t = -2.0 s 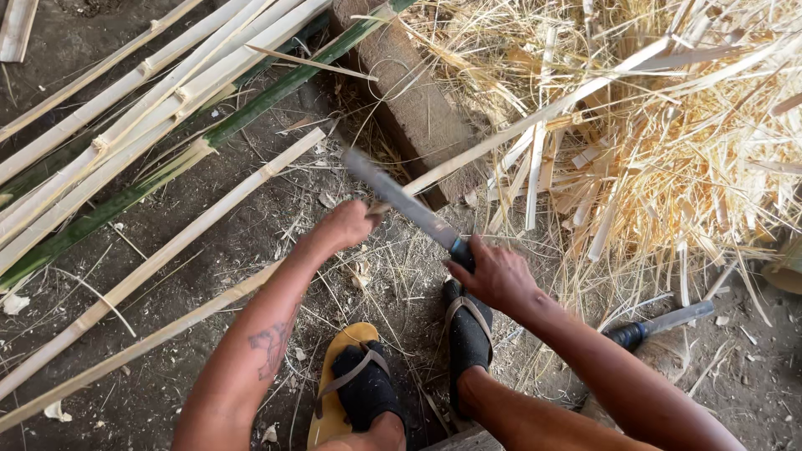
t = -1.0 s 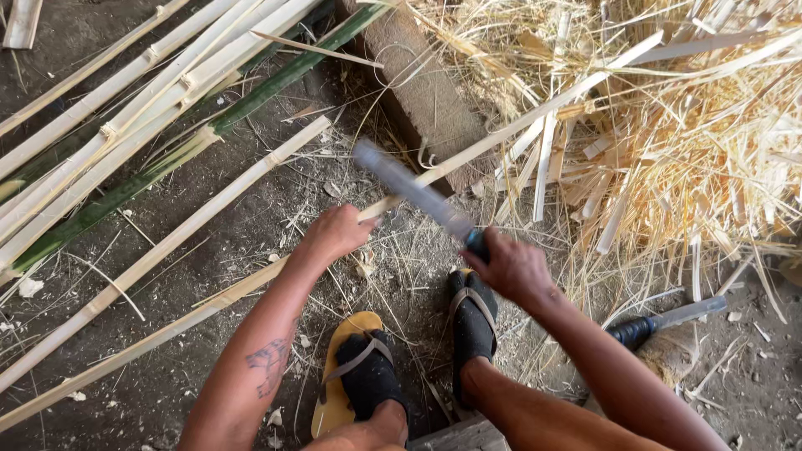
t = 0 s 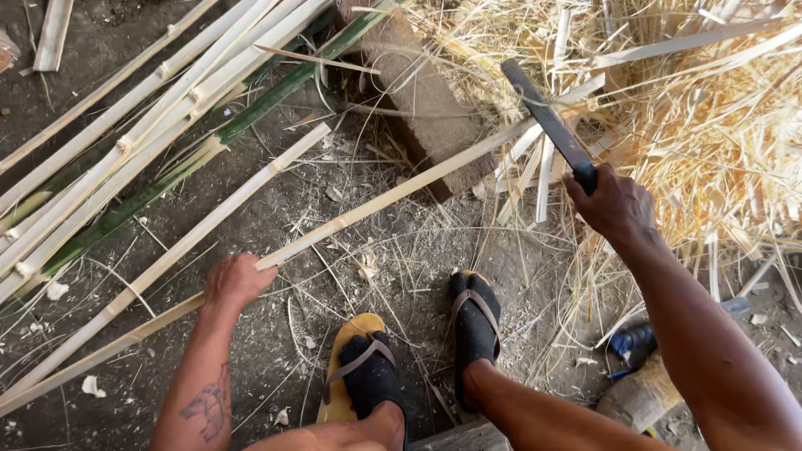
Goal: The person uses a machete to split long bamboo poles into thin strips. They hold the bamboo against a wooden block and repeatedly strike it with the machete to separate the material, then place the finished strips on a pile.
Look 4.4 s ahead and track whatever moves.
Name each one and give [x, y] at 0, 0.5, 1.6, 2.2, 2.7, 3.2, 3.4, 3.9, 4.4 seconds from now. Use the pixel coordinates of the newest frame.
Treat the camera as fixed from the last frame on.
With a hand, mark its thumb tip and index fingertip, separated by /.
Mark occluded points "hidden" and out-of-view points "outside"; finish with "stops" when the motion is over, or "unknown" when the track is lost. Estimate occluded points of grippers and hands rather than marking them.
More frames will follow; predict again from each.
machete with dark handle: [551, 125] [601, 105] [410, 202] [629, 103] [394, 207] [559, 121] [457, 164] [422, 182] [467, 153]
thin tan bamboo strip: [294, 248] [280, 249] [298, 232] [281, 241] [333, 221] [293, 235] [308, 231] [304, 233] [278, 246]
left hand: [269, 273]/[256, 282] [260, 274]/[247, 283] [283, 239]/[280, 258] [242, 271]/[228, 289] [350, 214]/[339, 226] [286, 245]/[278, 256] [337, 223]/[323, 240] [334, 228]/[326, 241] [291, 244]/[271, 265]
right hand: [553, 184]/[580, 190] [601, 158]/[623, 181] [468, 248]/[490, 238] [608, 153]/[629, 182] [439, 251]/[463, 240] [543, 184]/[562, 200] [484, 229]/[507, 230] [466, 238]/[489, 234] [484, 211]/[500, 215]

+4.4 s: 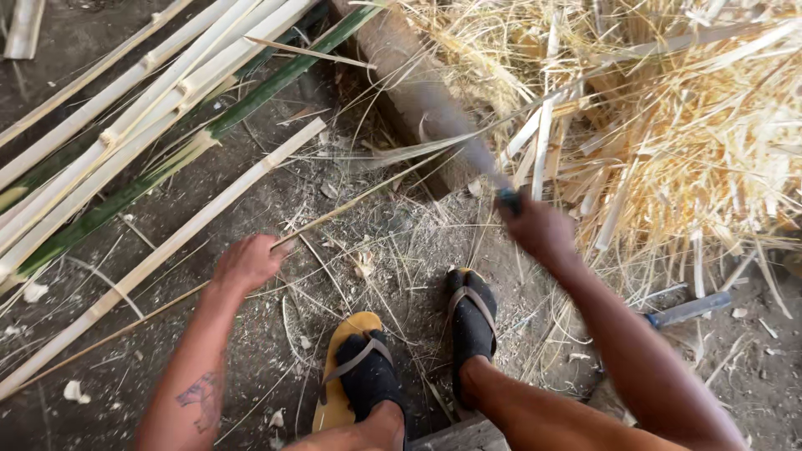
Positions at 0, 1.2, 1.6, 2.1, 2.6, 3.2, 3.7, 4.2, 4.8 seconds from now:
machete with dark handle: [476, 153] [449, 175] [440, 217] [438, 204] [419, 212] [471, 164] [546, 163] [437, 278] [437, 278]
thin tan bamboo strip: [282, 242] [275, 239] [272, 255] [265, 259] [272, 247] [264, 250] [254, 260] [166, 324] [37, 354]
left hand: [295, 241]/[275, 261] [318, 228]/[308, 241] [303, 234]/[296, 238] [304, 234]/[295, 243] [304, 233]/[298, 244] [308, 234]/[298, 246] [301, 232]/[295, 228] [236, 284]/[239, 283] [195, 296]/[168, 270]
right hand: [492, 212]/[508, 217] [482, 242]/[500, 238] [478, 265]/[497, 252] [482, 243]/[505, 235] [464, 257]/[487, 249] [488, 226]/[510, 225] [526, 215]/[557, 209] [387, 156]/[411, 168] [258, 218]/[243, 198]

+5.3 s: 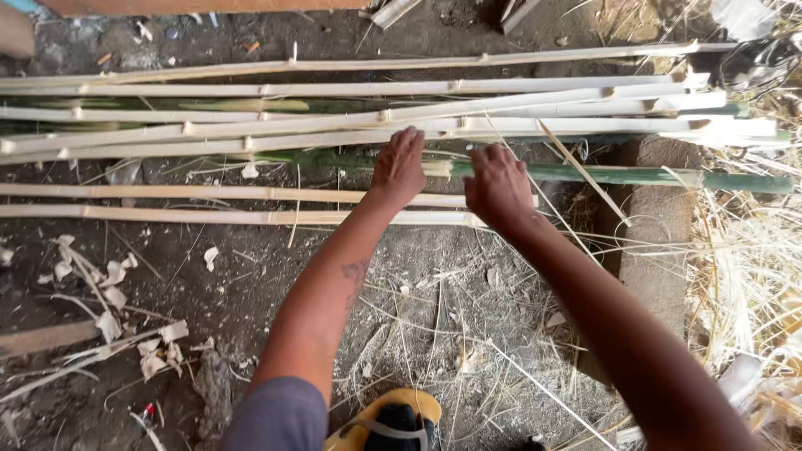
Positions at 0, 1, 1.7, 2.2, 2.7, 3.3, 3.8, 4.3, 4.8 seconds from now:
machete with dark handle: [737, 382] [737, 382] outside outside [761, 409] outside outside [703, 374] [674, 328]
pale bamboo strip with nodes: hidden [577, 210] [536, 236] [476, 213] [480, 224] [596, 289] [611, 229] [611, 229] [567, 222]
left hand: [406, 165]/[413, 126] [600, 244]/[602, 222] [522, 278]/[536, 241] [474, 226]/[474, 198] [480, 231]/[464, 238] [653, 292]/[683, 258] [631, 304]/[621, 309] [659, 298]/[690, 260] [557, 222]/[554, 224]
right hand: [475, 175]/[474, 157] [757, 353]/[761, 351] [661, 437]/outside [630, 422]/[639, 416] [586, 411]/[589, 413] [601, 395]/[599, 403] [593, 401]/[594, 409] [558, 386]/[558, 388] [545, 355]/[548, 357]

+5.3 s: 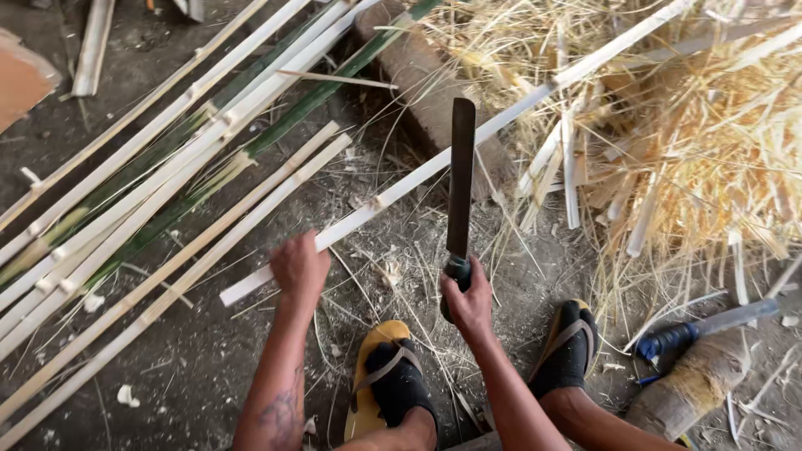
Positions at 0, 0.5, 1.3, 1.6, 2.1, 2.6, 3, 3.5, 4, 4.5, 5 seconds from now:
machete with dark handle: [460, 203] [426, 217] [393, 197] [430, 168] [405, 187] [346, 238] [430, 163] [407, 189] [403, 191] [310, 282] [431, 142]
pale bamboo strip with nodes: [501, 120] [531, 96] [508, 107] [504, 111] [511, 107] [510, 96] [501, 98] stops
left hand: [323, 246]/[316, 237] [343, 227]/[339, 209] [481, 132]/[481, 116] [483, 134]/[483, 114] [479, 130]/[481, 113] [491, 127]/[482, 105] [475, 115]/[477, 108] [469, 114]/[472, 108] [480, 114]/[476, 100] [479, 106]/[477, 96] [480, 106]/[483, 108]
right hand: [440, 269]/[452, 261] [426, 258]/[428, 253] [433, 261]/[435, 247] [443, 244]/[445, 235] [417, 243]/[420, 238] [367, 283]/[369, 274] [434, 239]/[437, 233] [438, 242]/[440, 233] [390, 248]/[394, 247] [365, 306]/[365, 288] [449, 215]/[450, 211]

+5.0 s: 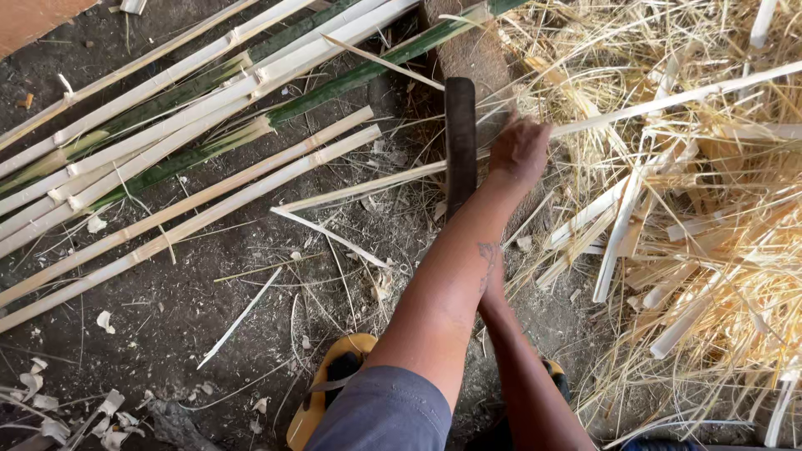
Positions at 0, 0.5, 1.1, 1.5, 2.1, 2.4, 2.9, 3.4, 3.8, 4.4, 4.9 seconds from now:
machete with dark handle: [461, 157] [460, 158] [423, 179] [304, 212] [354, 214] [435, 181] [436, 177] [400, 191] [444, 164] [412, 173] [368, 186]
pale bamboo strip with nodes: [564, 129] [565, 132] [568, 126] [567, 124] [566, 130] [569, 118] [572, 120] [568, 119] [565, 114] [573, 117] [567, 113]
left hand: [537, 137]/[541, 140] [531, 138]/[542, 139] [539, 137]/[546, 134] [538, 135]/[546, 130] [527, 134]/[538, 137] [529, 132]/[538, 138] [536, 128]/[545, 135] [533, 129]/[545, 105] [538, 135]/[544, 127] [543, 134]/[549, 120] [546, 123]/[548, 128]
right hand: [448, 241]/[455, 238] [445, 239]/[451, 238] [382, 239]/[389, 242] [341, 262]/[347, 262] [374, 271]/[380, 268] [462, 239]/[462, 240] [389, 248]/[392, 249] [411, 255]/[414, 251] [443, 238]/[446, 236] [398, 232]/[404, 231] [351, 269]/[353, 262]

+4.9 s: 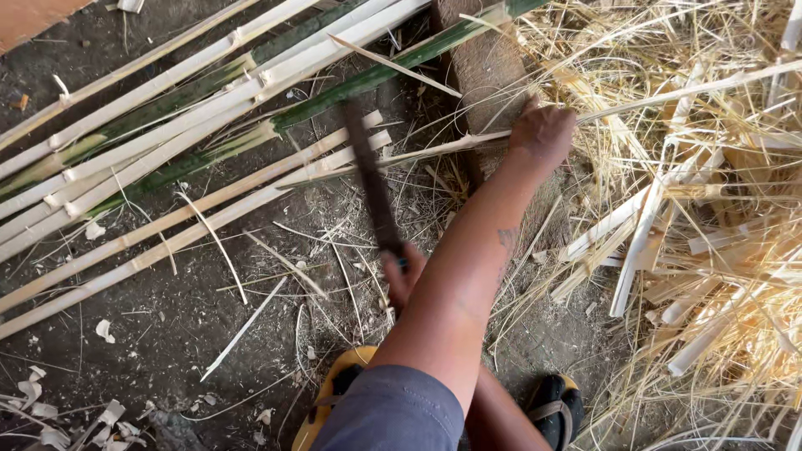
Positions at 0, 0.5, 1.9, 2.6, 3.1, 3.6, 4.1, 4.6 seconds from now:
machete with dark handle: [375, 190] [369, 183] [524, 291] [529, 249] [452, 259] [539, 237] [527, 216] [502, 199]
pale bamboo strip with nodes: [583, 116] [584, 109] [621, 162] [629, 191] [620, 222] [605, 209] [575, 190] [536, 186]
left hand: [560, 127]/[562, 132] [555, 123]/[559, 126] [359, 202]/[353, 193] [403, 256]/[393, 252] [407, 271]/[394, 268] [387, 270]/[381, 268] [355, 268]/[346, 267] [334, 261]/[322, 260]
right hand: [356, 277]/[358, 269] [383, 252]/[389, 248] [493, 353]/[522, 328] [530, 326]/[535, 325] [516, 329]/[517, 319] [542, 316]/[550, 309] [525, 306]/[534, 294] [505, 281]/[514, 274]

